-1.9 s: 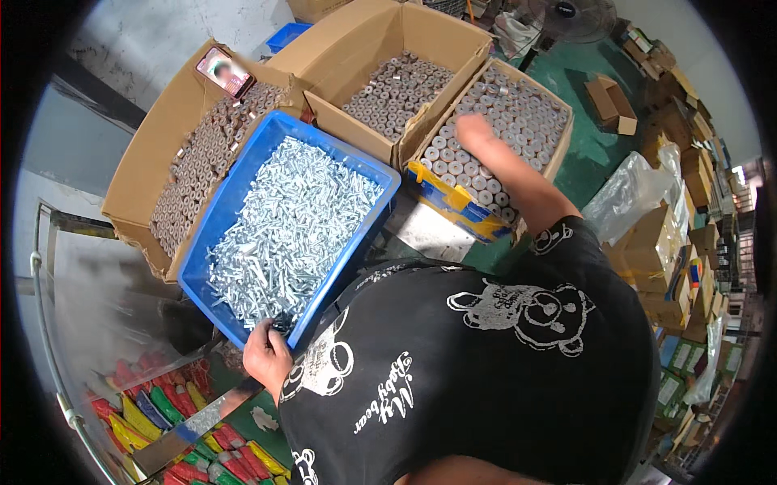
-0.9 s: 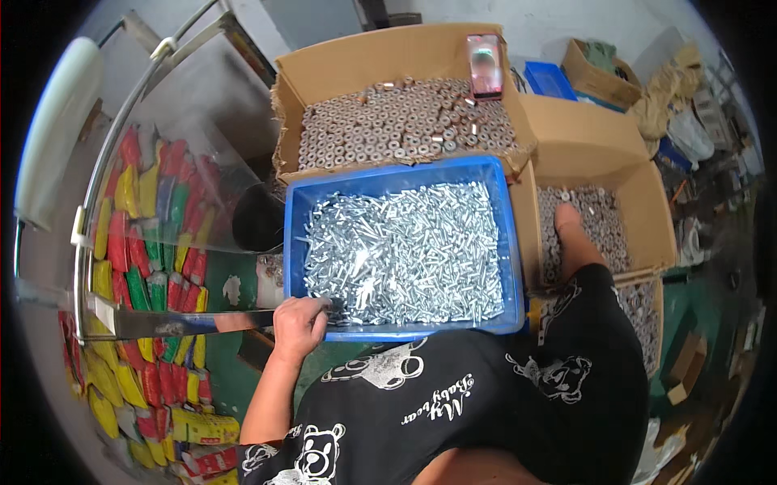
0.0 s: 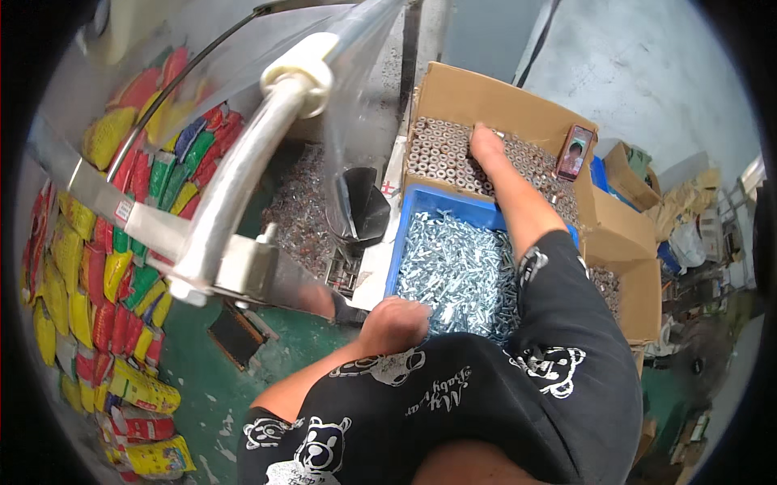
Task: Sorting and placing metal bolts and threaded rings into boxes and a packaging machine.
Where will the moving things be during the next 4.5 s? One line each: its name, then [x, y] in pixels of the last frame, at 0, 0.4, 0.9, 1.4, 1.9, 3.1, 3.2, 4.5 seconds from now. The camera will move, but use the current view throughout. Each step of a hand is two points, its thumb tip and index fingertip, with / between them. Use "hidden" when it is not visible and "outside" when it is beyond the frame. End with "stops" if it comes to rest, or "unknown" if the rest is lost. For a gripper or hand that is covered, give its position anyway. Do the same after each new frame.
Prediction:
handful of threaded metal rings: [478, 136] [395, 177] hidden hidden hidden hidden hidden hidden
left hand: [421, 321]/[422, 319] [428, 314]/[424, 312] [417, 305]/[415, 299] [416, 303]/[414, 299] [377, 348]/[379, 341] [269, 385]/[271, 387] [263, 381]/[264, 384] [285, 408]/[288, 412]
right hand: [471, 130]/[475, 130] [386, 171]/[389, 161] [509, 276]/[523, 283] [529, 297]/[526, 269] [531, 290]/[532, 291] [544, 288]/[547, 276] stops

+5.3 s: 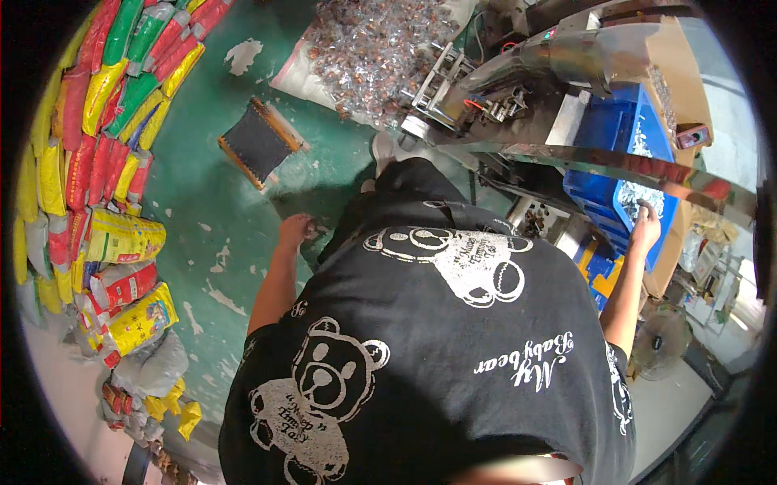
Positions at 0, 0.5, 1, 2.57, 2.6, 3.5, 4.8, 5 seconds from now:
small bunch of silver bolts: hidden hidden hidden [633, 145] [627, 133] [607, 59] hidden hidden
handful of threaded metal rings: hidden hidden hidden hidden hidden hidden [641, 209] [622, 223]
dark wooden slatted chair: hidden [336, 290] [338, 306] hidden hidden hidden hidden hidden
left hand: [307, 218]/[313, 219] [339, 240]/[344, 243] [357, 245]/[363, 248] [543, 149]/[540, 147] [543, 151]/[540, 148] [559, 162]/[553, 159] [574, 160]/[575, 156] [580, 166]/[581, 163]
right hand: [643, 207]/[639, 201] [652, 249]/[649, 250] [668, 267]/[669, 263] [641, 132]/[634, 129] [631, 120]/[625, 120] [620, 62]/[612, 50] [636, 212]/[633, 214] [621, 218]/[618, 218]

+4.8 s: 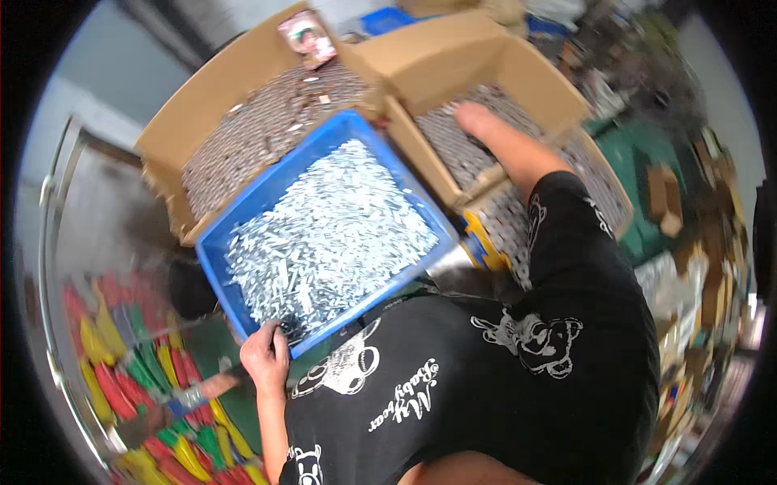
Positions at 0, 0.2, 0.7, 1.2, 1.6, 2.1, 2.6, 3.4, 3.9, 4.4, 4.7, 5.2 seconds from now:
handful of threaded metal rings: [458, 112] [482, 131] [441, 88] [267, 89] [203, 213] hidden hidden hidden hidden hidden hidden hidden
small bunch of silver bolts: hidden hidden hidden hidden hidden hidden hidden [323, 172] [344, 158] [298, 178] [308, 166] [208, 248]
left hand: [277, 334]/[277, 327] [280, 333]/[280, 326] [287, 334]/[286, 328] [293, 329]/[289, 333] [293, 326]/[292, 332] [281, 323]/[281, 320] [279, 323]/[278, 313] [286, 319]/[288, 316] [289, 320]/[290, 321] [300, 324]/[298, 325] [303, 317]/[302, 316] [297, 324]/[296, 326]
right hand: [459, 122]/[462, 124] [473, 132]/[475, 133] [430, 83]/[429, 89] [256, 86]/[266, 85] [190, 218]/[195, 209] [347, 211]/[336, 203] [345, 210]/[339, 202] [313, 174]/[316, 171] [341, 165]/[336, 159] [299, 184]/[305, 180] [314, 170]/[313, 167] [209, 248]/[222, 241]

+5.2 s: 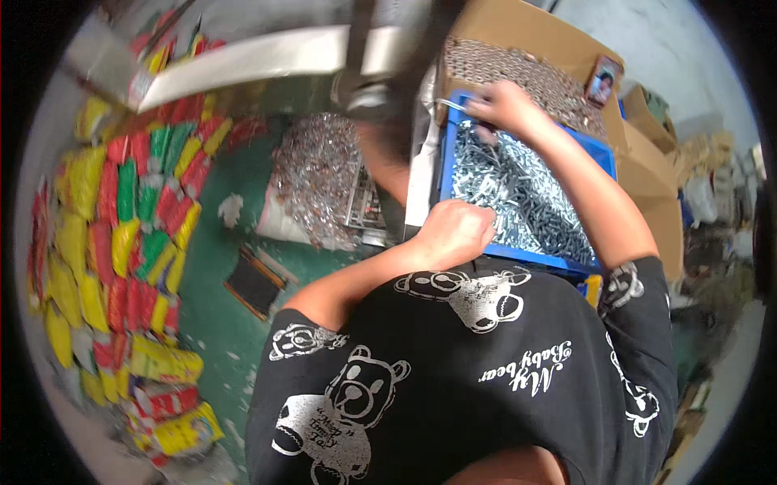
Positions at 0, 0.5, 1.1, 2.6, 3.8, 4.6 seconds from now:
handful of threaded metal rings: hidden hidden [608, 313] [603, 89] hidden hidden
left hand: [487, 228]/[479, 229] [468, 217]/[468, 210] [452, 206]/[453, 201] [471, 224]/[471, 222] [475, 216]/[474, 210] [468, 211]/[467, 202]
right hand: [471, 109]/[479, 116] [631, 213]/[623, 207] [603, 314]/[603, 314] [606, 91]/[601, 88] [543, 192]/[540, 179] [553, 178]/[552, 171]

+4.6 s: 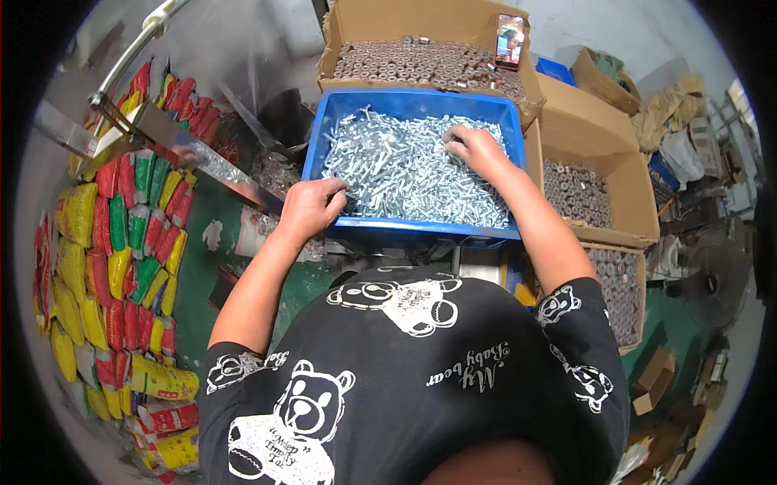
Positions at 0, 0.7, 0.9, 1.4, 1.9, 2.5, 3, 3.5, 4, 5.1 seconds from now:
small bunch of silver bolts: [452, 141] [432, 118] [434, 108] [367, 103] hidden hidden hidden hidden hidden hidden
handful of threaded metal rings: hidden hidden hidden hidden hidden [588, 286] [585, 201] [592, 213] [445, 47] hidden
left hand: [340, 193]/[343, 187] [364, 197]/[360, 200] [364, 200]/[360, 202] [353, 205]/[355, 202] [337, 190]/[342, 185] [330, 197]/[335, 194] [331, 200]/[336, 196] [338, 207]/[341, 201] [346, 203]/[342, 205] [348, 197]/[350, 193]
right hand: [447, 148]/[448, 141] [419, 118]/[423, 115] [418, 108]/[426, 115] [372, 100]/[369, 92] [601, 265]/[602, 258] [582, 286]/[589, 272] [602, 197]/[605, 199] [580, 213]/[586, 213] [438, 42]/[444, 46] [428, 153]/[421, 143]

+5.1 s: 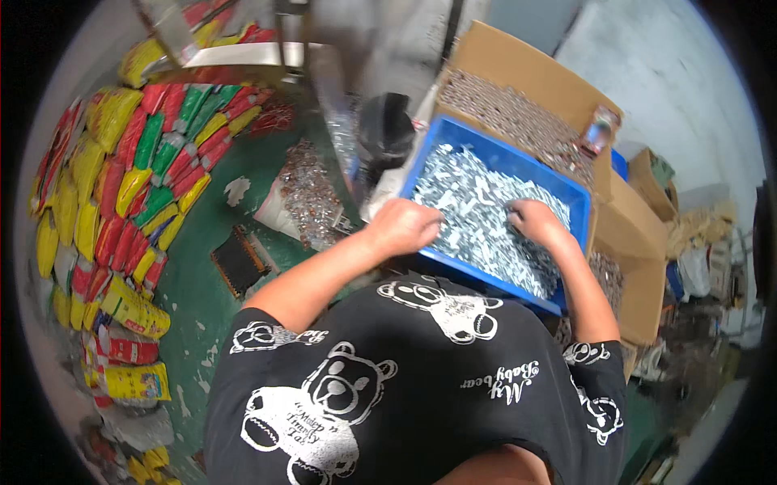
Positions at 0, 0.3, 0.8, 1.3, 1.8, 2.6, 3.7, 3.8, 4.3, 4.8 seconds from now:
small bunch of silver bolts: hidden hidden [509, 217] [537, 206] [544, 208] [423, 103] hidden hidden hidden hidden
handful of threaded metal rings: hidden hidden hidden hidden hidden hidden hidden [570, 374] [604, 347] [576, 289]
left hand: [435, 228]/[435, 224] [430, 221]/[433, 215] [428, 221]/[431, 214] [436, 225]/[436, 222] [447, 236]/[441, 236] [439, 234]/[432, 235] [438, 210]/[444, 194] [428, 216]/[430, 207] [427, 218]/[427, 213] [417, 220]/[419, 216]
right hand: [508, 212]/[503, 199] [511, 227]/[507, 221] [506, 231]/[508, 222] [530, 194]/[525, 197] [537, 203]/[538, 203] [416, 100]/[417, 104] [595, 374]/[595, 372] [562, 370]/[569, 367] [610, 339]/[607, 332] [579, 296]/[580, 295]

